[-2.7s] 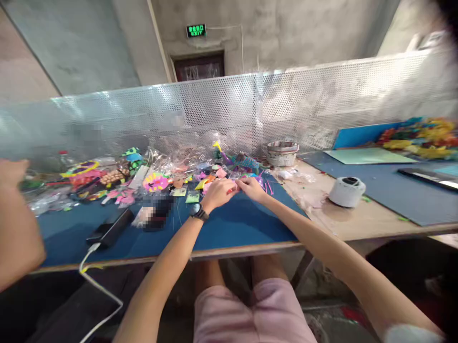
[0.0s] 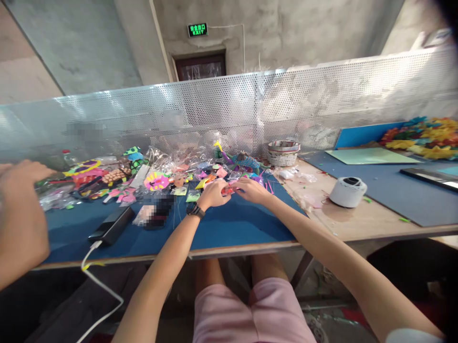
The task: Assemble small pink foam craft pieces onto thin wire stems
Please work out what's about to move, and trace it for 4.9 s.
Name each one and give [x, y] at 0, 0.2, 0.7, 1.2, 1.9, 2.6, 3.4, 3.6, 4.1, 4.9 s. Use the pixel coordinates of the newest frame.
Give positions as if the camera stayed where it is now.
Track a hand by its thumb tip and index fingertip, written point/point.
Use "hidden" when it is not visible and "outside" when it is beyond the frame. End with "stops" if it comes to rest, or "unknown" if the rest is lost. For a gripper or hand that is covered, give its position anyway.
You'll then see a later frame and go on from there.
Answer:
left hand: [230, 194]/[229, 192] [230, 195]/[227, 195] [230, 193]/[226, 195] [232, 185]/[223, 191] [233, 193]/[223, 195] [236, 192]/[232, 196] [235, 191]/[222, 197] [234, 190]/[223, 197] [236, 192]/[226, 197] [233, 187]/[221, 192]
right hand: [237, 191]/[228, 188] [233, 196]/[228, 193] [233, 194]/[234, 194] [236, 185]/[231, 183] [234, 189]/[235, 194] [234, 184]/[240, 193] [236, 185]/[242, 192] [235, 185]/[241, 192] [233, 185]/[244, 192] [236, 183]/[232, 182]

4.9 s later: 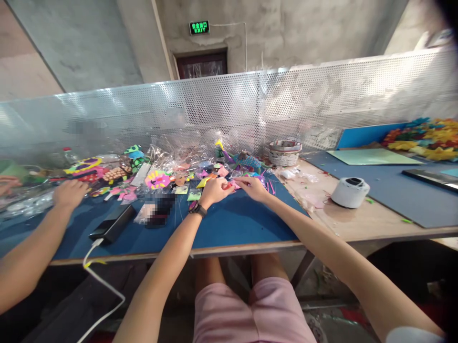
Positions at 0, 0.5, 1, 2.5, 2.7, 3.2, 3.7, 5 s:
right hand: [237, 182]/[234, 181] [237, 185]/[234, 187] [236, 186]/[236, 189] [236, 186]/[234, 187] [236, 186]/[232, 186] [237, 185]/[236, 189] stops

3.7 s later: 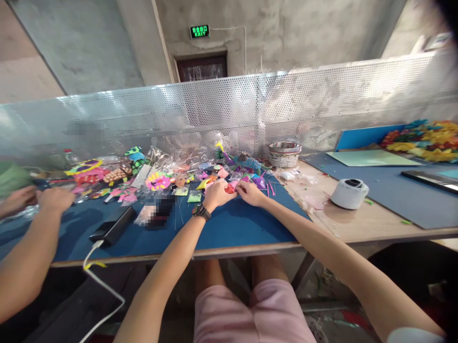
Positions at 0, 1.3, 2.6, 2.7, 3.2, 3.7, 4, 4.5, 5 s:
right hand: [238, 189]/[238, 192] [236, 186]/[239, 191] [234, 185]/[243, 194] [234, 185]/[239, 192] [237, 186]/[232, 182] [238, 187]/[232, 183] [238, 186]/[232, 181] [236, 187]/[234, 189] [235, 187]/[232, 185]

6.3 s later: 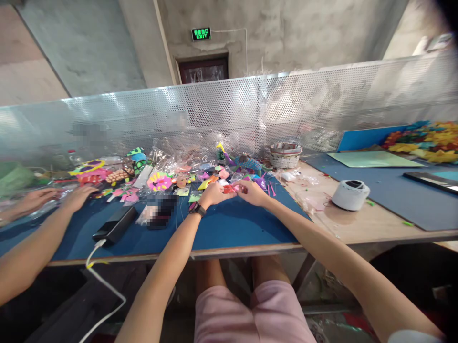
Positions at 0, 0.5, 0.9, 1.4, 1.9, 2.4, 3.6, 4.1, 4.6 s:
left hand: [235, 195]/[221, 198] [235, 197]/[219, 198] [235, 197]/[218, 198] [235, 195]/[221, 198] [235, 195]/[224, 195] [239, 192]/[227, 195] [228, 182]/[222, 184] unknown
right hand: [239, 192]/[233, 187] [237, 193]/[234, 191] [237, 194]/[235, 193] [238, 192]/[235, 191] [236, 186]/[241, 193] [237, 183]/[243, 190] [239, 182]/[245, 187] unknown

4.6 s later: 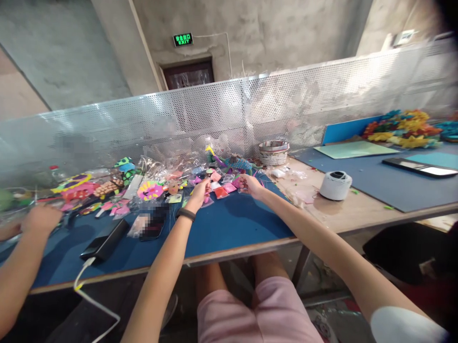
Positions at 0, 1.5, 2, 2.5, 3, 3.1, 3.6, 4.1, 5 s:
left hand: [211, 178]/[208, 187] [228, 193]/[228, 185] [228, 194]/[226, 186] [228, 194]/[226, 187] [228, 194]/[226, 191] [228, 195]/[227, 191] [227, 192]/[224, 190] [222, 192]/[223, 192] [228, 195]/[224, 195]
right hand: [239, 176]/[243, 180] [232, 186]/[227, 185] [232, 186]/[226, 183] [233, 187]/[228, 185] [231, 188]/[230, 187] [231, 188]/[230, 187] [231, 188]/[228, 187] [232, 187]/[227, 184] [230, 191]/[226, 189]

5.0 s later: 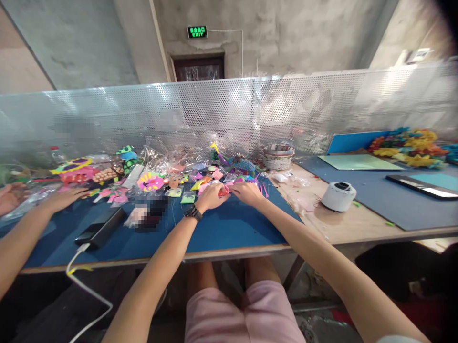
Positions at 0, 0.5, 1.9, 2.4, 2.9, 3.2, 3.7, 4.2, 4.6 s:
left hand: [229, 195]/[225, 194] [228, 190]/[228, 190] [225, 188]/[218, 192] [221, 185]/[212, 190] [212, 177]/[205, 183] [209, 177]/[203, 183] [213, 176]/[205, 183] [211, 172]/[206, 183] [216, 177]/[210, 185]
right hand: [232, 190]/[228, 188] [233, 189]/[228, 186] [230, 185]/[234, 193] [233, 186]/[242, 193] [234, 182]/[244, 192] [235, 182]/[241, 191] [230, 190]/[229, 194] [231, 186]/[230, 191] [232, 184]/[233, 187]

